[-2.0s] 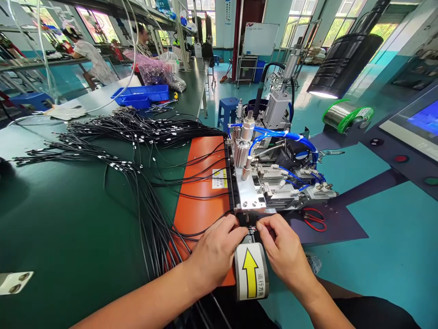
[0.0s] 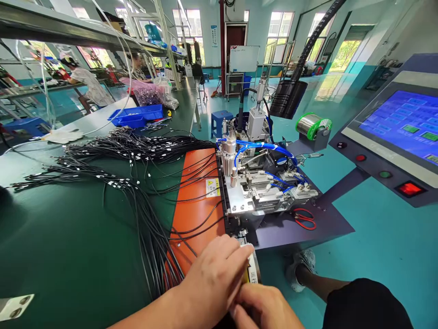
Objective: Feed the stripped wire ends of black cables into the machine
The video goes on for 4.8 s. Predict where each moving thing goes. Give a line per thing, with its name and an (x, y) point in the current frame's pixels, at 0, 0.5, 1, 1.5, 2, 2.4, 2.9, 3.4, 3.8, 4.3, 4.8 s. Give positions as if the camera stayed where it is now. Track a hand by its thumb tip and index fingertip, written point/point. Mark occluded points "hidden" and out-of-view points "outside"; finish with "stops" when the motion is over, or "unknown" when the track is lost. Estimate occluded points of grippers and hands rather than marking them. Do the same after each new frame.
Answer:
black cable with stripped end: (189, 248) (195, 234) (196, 235) (196, 237) (195, 236) (194, 235) (192, 236) (193, 236) (193, 237) (189, 237) (189, 236)
left hand: (241, 263)/(252, 251) (247, 254)/(254, 252) (244, 250)/(247, 253) (244, 251)/(246, 256) (244, 252)/(246, 256) (245, 252)/(246, 256) (244, 252)/(246, 254) (244, 251)/(246, 253) (240, 251)/(248, 246) (228, 242)/(243, 236) (228, 240)/(242, 235)

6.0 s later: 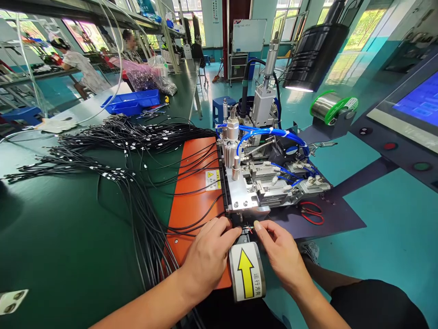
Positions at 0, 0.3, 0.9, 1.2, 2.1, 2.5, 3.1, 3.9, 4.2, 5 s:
black cable with stripped end: (185, 234) (185, 235) (183, 234) (182, 235) (181, 235) (178, 236) (192, 223) stops
left hand: (234, 237)/(243, 233) (233, 237)/(242, 233) (234, 237)/(243, 234) (235, 238)/(244, 235) (233, 238)/(243, 233) (229, 235)/(233, 234) (229, 248)/(239, 236) (246, 251)/(254, 249) (246, 249)/(250, 249) (243, 247)/(246, 247)
right hand: (255, 224)/(253, 236) (251, 229)/(253, 243) (257, 225)/(255, 231) (257, 228)/(249, 224) (253, 222)/(254, 234) (256, 221)/(256, 233) unknown

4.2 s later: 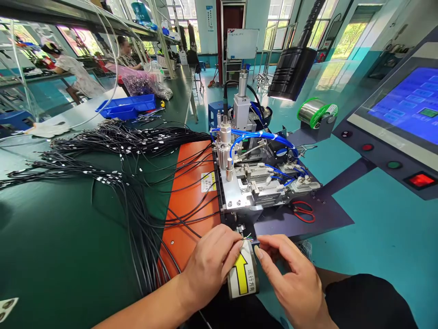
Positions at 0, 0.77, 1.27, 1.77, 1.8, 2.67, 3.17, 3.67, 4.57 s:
black cable with stripped end: (190, 229) (188, 231) (188, 231) (188, 231) (188, 231) (184, 236) stops
left hand: (239, 246)/(243, 246) (237, 245)/(240, 245) (237, 244)/(240, 246) (237, 244)/(240, 245) (237, 244)/(240, 245) (234, 241)/(234, 245) (234, 241)/(234, 245) (234, 241)/(233, 247) (238, 249)/(243, 251)
right hand: (262, 252)/(257, 245) (258, 252)/(249, 241) (259, 255)/(250, 237) (258, 252)/(248, 239) (258, 251)/(248, 239) (249, 263)/(239, 242) (248, 262)/(239, 240) (247, 249)/(239, 240) (251, 238)/(248, 248)

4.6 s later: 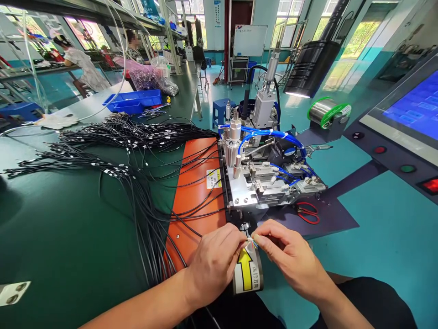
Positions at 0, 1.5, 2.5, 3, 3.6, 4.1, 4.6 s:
left hand: (243, 246)/(248, 247) (244, 246)/(247, 245) (245, 247)/(248, 249) (245, 249)/(248, 250) (242, 248)/(251, 247) (241, 241)/(246, 238) (235, 236)/(245, 228)
right hand: (257, 235)/(254, 245) (253, 238)/(249, 244) (258, 245)/(253, 249) (258, 247)/(254, 253) (253, 242)/(260, 255) (257, 230)/(257, 242) (256, 224)/(256, 234)

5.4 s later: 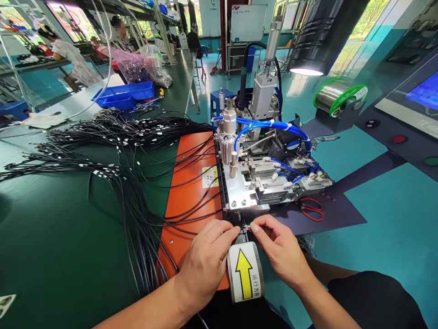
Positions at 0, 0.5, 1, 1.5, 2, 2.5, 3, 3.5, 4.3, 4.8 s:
right hand: (253, 224)/(252, 233) (253, 224)/(251, 233) (252, 222)/(252, 233) (252, 223)/(252, 233) (259, 227)/(253, 227) (259, 232)/(251, 227) (252, 222)/(252, 229) (251, 221)/(252, 234) (250, 227)/(253, 241) (256, 226)/(253, 230)

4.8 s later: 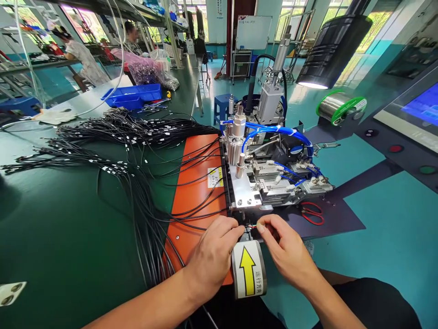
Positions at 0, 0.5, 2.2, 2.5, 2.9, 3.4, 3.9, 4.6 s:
black cable with stripped end: (192, 228) (192, 227) (193, 218) stops
black cable with stripped end: hidden hidden (174, 245) (186, 242) (184, 245) (184, 247) stops
left hand: (239, 237)/(248, 232) (239, 236)/(248, 232) (228, 239)/(237, 226) (252, 265)/(264, 254) (247, 245)/(252, 243) (242, 238)/(242, 246) stops
right hand: (260, 225)/(256, 228) (259, 224)/(254, 227) outside (246, 301)/(246, 316) (260, 242)/(257, 233) (267, 248)/(261, 229) (263, 253)/(255, 230) (261, 247)/(254, 233)

